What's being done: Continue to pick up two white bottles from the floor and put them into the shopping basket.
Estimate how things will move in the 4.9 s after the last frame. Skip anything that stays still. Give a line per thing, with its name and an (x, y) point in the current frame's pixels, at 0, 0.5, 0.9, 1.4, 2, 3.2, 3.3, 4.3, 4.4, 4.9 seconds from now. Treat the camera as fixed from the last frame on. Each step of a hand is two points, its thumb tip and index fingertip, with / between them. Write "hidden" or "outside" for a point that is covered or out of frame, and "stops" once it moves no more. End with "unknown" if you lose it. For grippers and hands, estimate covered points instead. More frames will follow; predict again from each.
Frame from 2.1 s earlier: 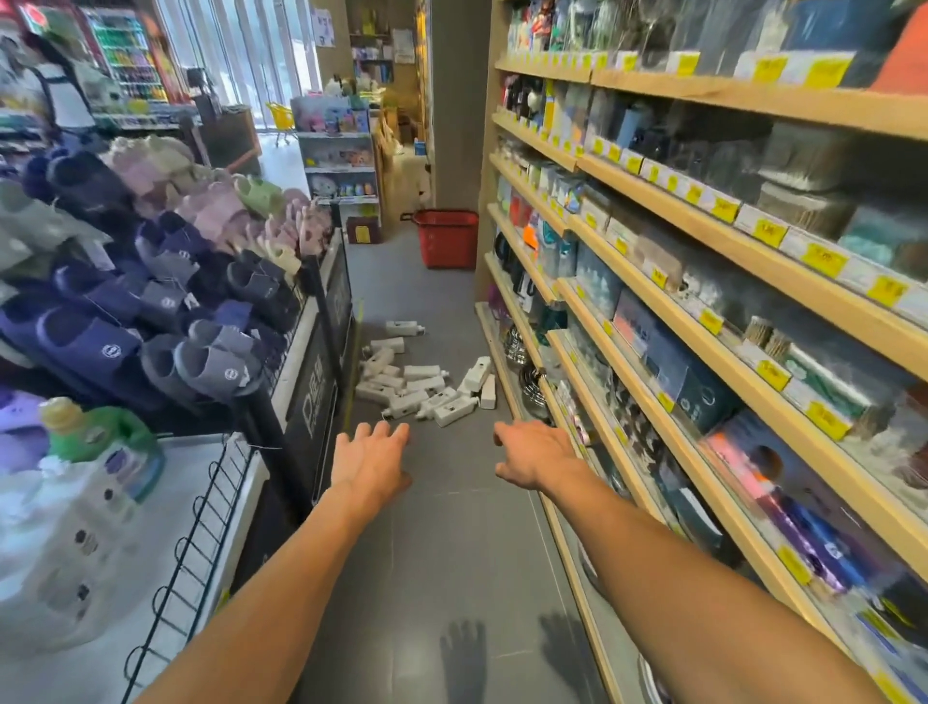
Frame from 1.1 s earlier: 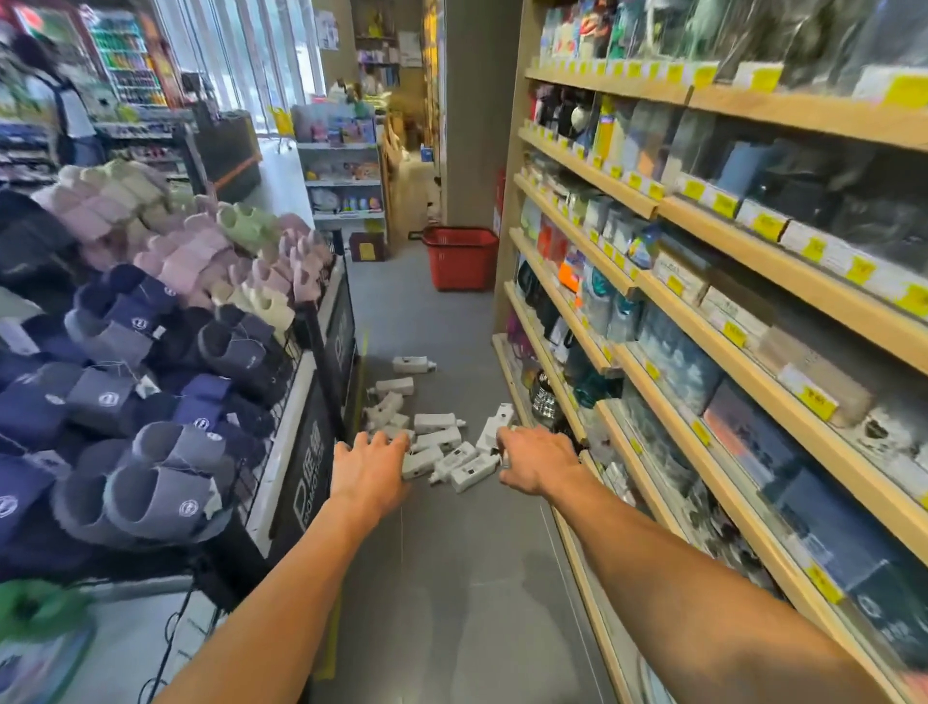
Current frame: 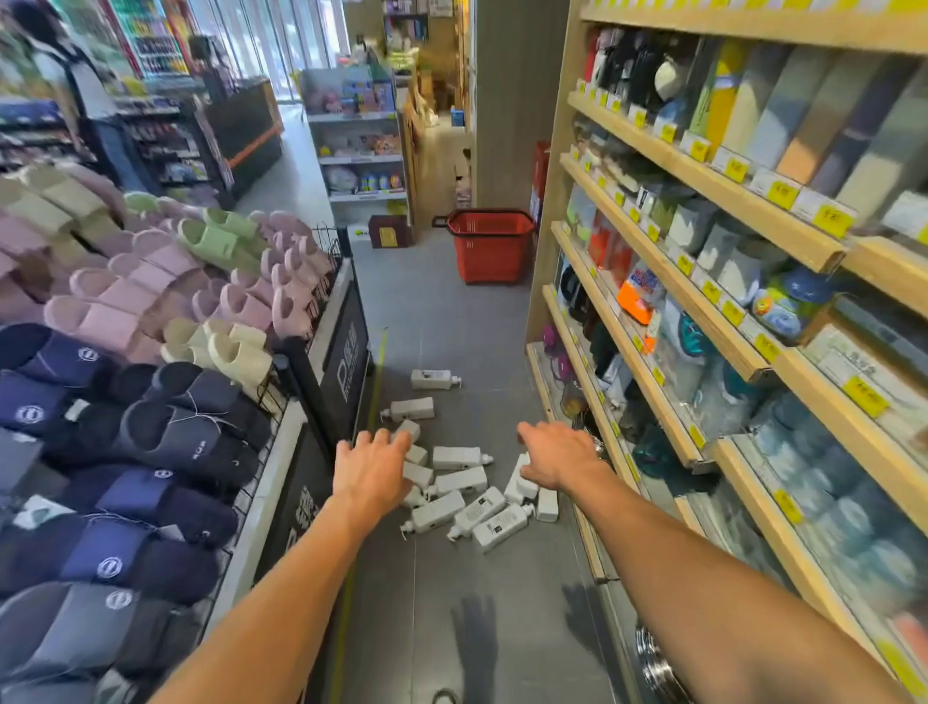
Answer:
white pump bottle: (436, 512) (436, 512) (436, 512) (436, 512) (436, 512) (442, 444) (439, 423) (341, 377) (332, 404) (283, 614)
white pump bottle: (500, 527) (500, 527) (500, 527) (500, 527) (500, 527) (492, 471) (487, 447) (414, 335) (395, 341) (282, 465)
left hand: (409, 475)/(404, 434) (397, 425)/(398, 397) (401, 383)/(408, 356) (420, 433)/(425, 419) (435, 496)/(438, 484) (449, 453)/(437, 439) (447, 430)/(433, 416) (358, 371)/(314, 363) (347, 396)/(300, 395) (288, 591)/(231, 648)
right hand: (520, 467)/(524, 437) (477, 442)/(481, 413) (476, 375)/(482, 351) (479, 434)/(486, 417) (476, 496)/(489, 488) (480, 468)/(495, 471) (475, 442)/(492, 446) (417, 348)/(415, 326) (402, 356)/(394, 335) (306, 473)/(268, 461)

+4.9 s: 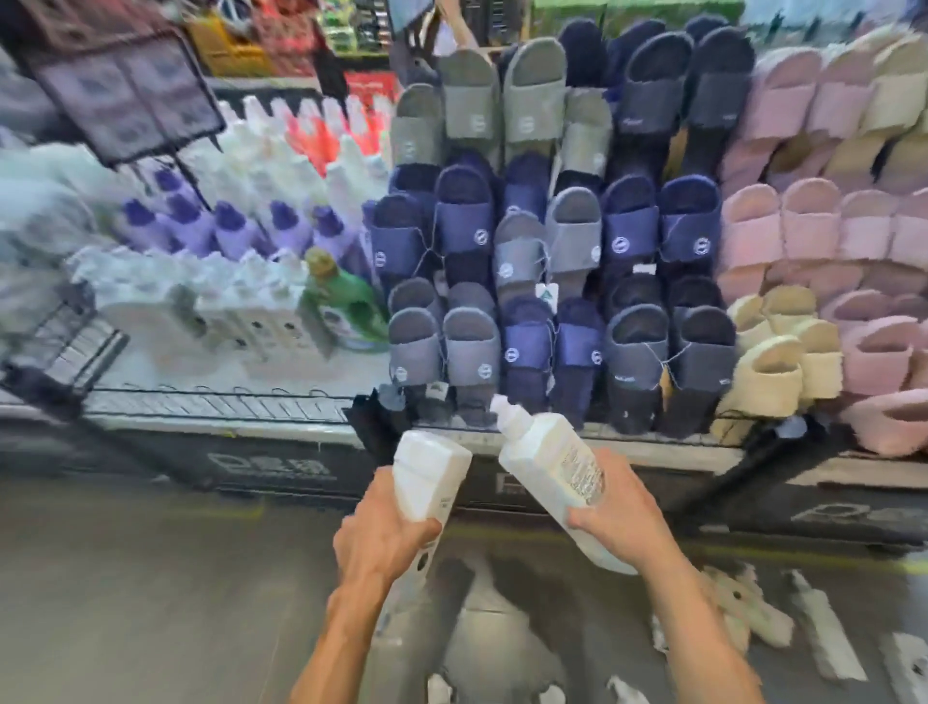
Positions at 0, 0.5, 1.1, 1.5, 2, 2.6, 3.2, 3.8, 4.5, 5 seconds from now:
white pump bottle: (416, 520) (199, 525) outside outside outside outside outside outside outside outside
white pump bottle: (570, 488) (341, 455) (136, 468) (22, 504) outside outside outside outside outside outside
left hand: (435, 520)/(398, 479) (223, 519)/(170, 497) (27, 600)/outside outside outside outside outside outside outside outside
right hand: (563, 519)/(575, 469) (348, 488)/(348, 432) (157, 491)/(132, 444) (45, 525)/(20, 486) outside outside outside outside outside outside

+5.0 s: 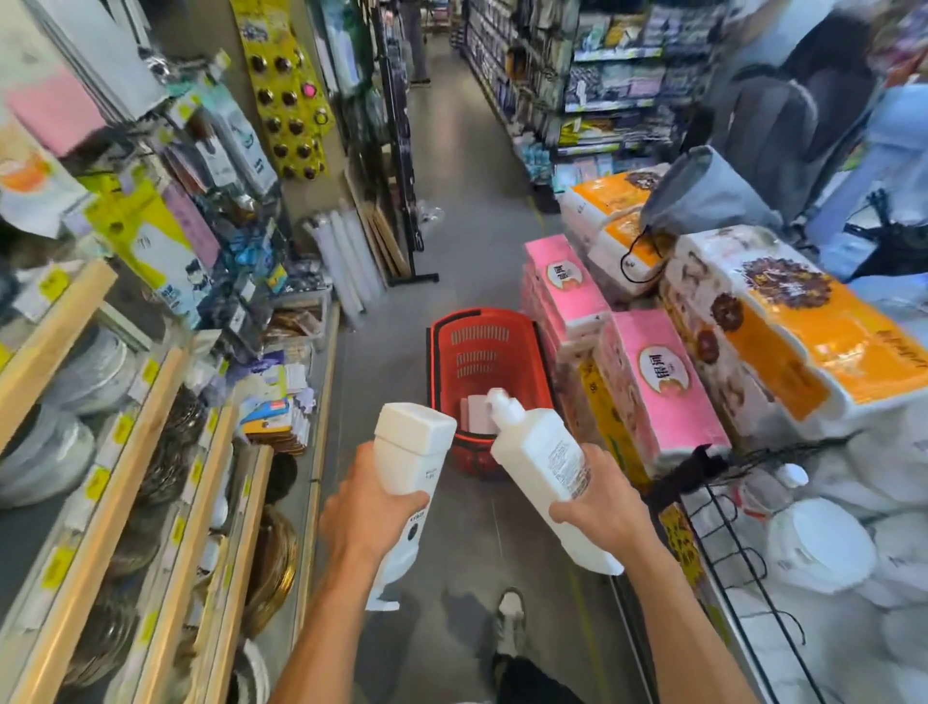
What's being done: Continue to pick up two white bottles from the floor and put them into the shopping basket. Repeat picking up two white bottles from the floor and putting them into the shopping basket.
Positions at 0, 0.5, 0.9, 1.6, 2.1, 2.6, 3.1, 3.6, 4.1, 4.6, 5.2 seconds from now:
white pump bottle: (403, 491) (439, 373) (440, 326) (467, 323) (474, 390) (466, 397) (470, 405) (470, 405) (470, 405) hidden hidden
white pump bottle: (557, 483) (553, 371) (543, 332) (521, 348) (512, 403) (495, 414) (496, 416) (496, 416) (496, 416) hidden hidden
left hand: (428, 492)/(385, 451) (458, 373)/(423, 346) (454, 321)/(427, 301) (479, 308)/(460, 301) (483, 375)/(464, 371) (472, 385)/(466, 377) (472, 346)/(474, 335) (489, 268)/(500, 259) (565, 252)/(584, 248) (734, 413)/(772, 429) outside
right hand: (547, 510)/(572, 454) (548, 378)/(567, 343) (533, 327)/(551, 309) (507, 333)/(528, 327) (501, 390)/(517, 387) (492, 400)/(505, 397) (499, 357)/(507, 349) (520, 282)/(531, 277) (594, 288)/(612, 283) (756, 513)/(795, 518) outside

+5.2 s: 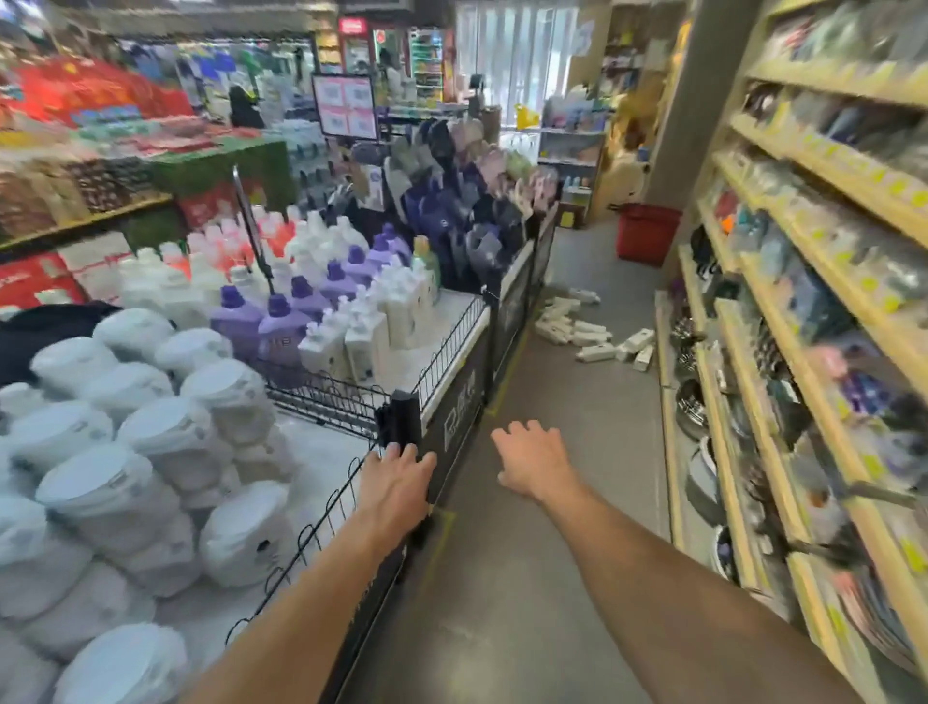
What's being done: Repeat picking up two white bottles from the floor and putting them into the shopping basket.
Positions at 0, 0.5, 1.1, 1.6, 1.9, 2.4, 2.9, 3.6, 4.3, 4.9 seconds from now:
left hand: (414, 491)/(427, 457) (493, 410)/(509, 390) (539, 349)/(550, 329) (540, 317)/(549, 302) (542, 287)/(552, 275) (568, 264)/(577, 254) (581, 252)/(586, 245) (598, 227)/(602, 219) (616, 220)/(616, 212) (598, 217)/(599, 213)
right hand: (502, 468)/(501, 441) (589, 441)/(593, 417) (625, 367)/(629, 351) (604, 335)/(607, 325) (593, 302)/(599, 292) (620, 276)/(625, 268) (622, 262)/(625, 255) (631, 236)/(635, 230) (649, 228)/(651, 225) (633, 224)/(635, 220)

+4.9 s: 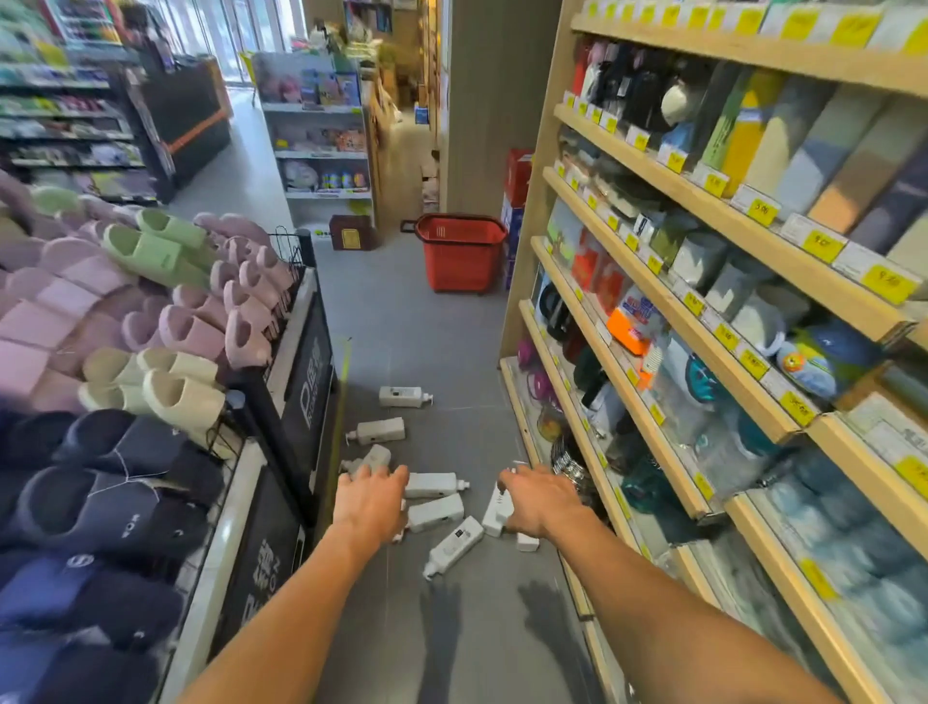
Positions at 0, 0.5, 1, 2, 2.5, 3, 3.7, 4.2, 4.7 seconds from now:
white pump bottle: (367, 525) (367, 525) (367, 525) (367, 525) (362, 523) (367, 521) (369, 385) (330, 354) (290, 411)
white pump bottle: (455, 546) (455, 546) (455, 546) (455, 546) (456, 546) (451, 524) (430, 391) (405, 344) (355, 374)
left hand: (400, 508)/(399, 475) (366, 456)/(365, 426) (340, 457)/(346, 435) (368, 511)/(363, 501) (359, 531)/(366, 518) (373, 533)/(367, 515) (380, 386)/(355, 379) (348, 352)/(310, 347) (316, 400)/(263, 419)
right hand: (506, 518)/(504, 482) (483, 470)/(474, 448) (439, 446)/(438, 434) (447, 522)/(449, 513) (465, 563)/(452, 549) (451, 532)/(449, 514) (426, 400)/(443, 380) (393, 353)/(410, 328) (358, 383)/(350, 356)

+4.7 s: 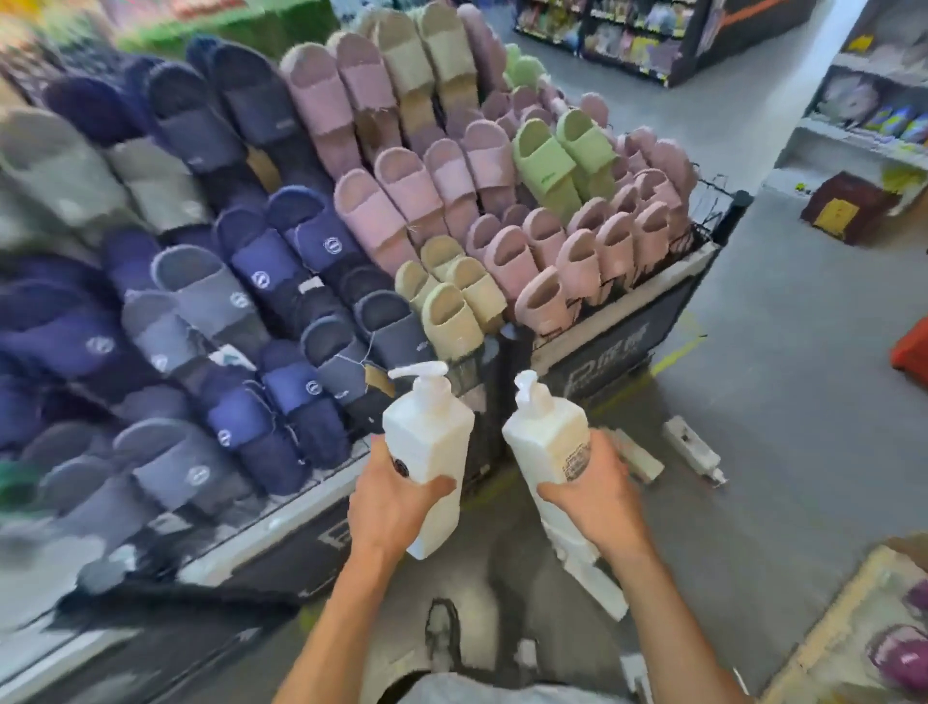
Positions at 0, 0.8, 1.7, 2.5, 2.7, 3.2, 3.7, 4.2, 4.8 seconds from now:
white pump bottle: (429, 462) outside outside hidden hidden hidden hidden hidden hidden
white pump bottle: (557, 467) (172, 636) outside outside outside outside hidden hidden hidden
left hand: (454, 480)/(406, 443) outside outside unknown
right hand: (535, 491)/(570, 446) (157, 687)/(155, 598) outside outside outside unknown

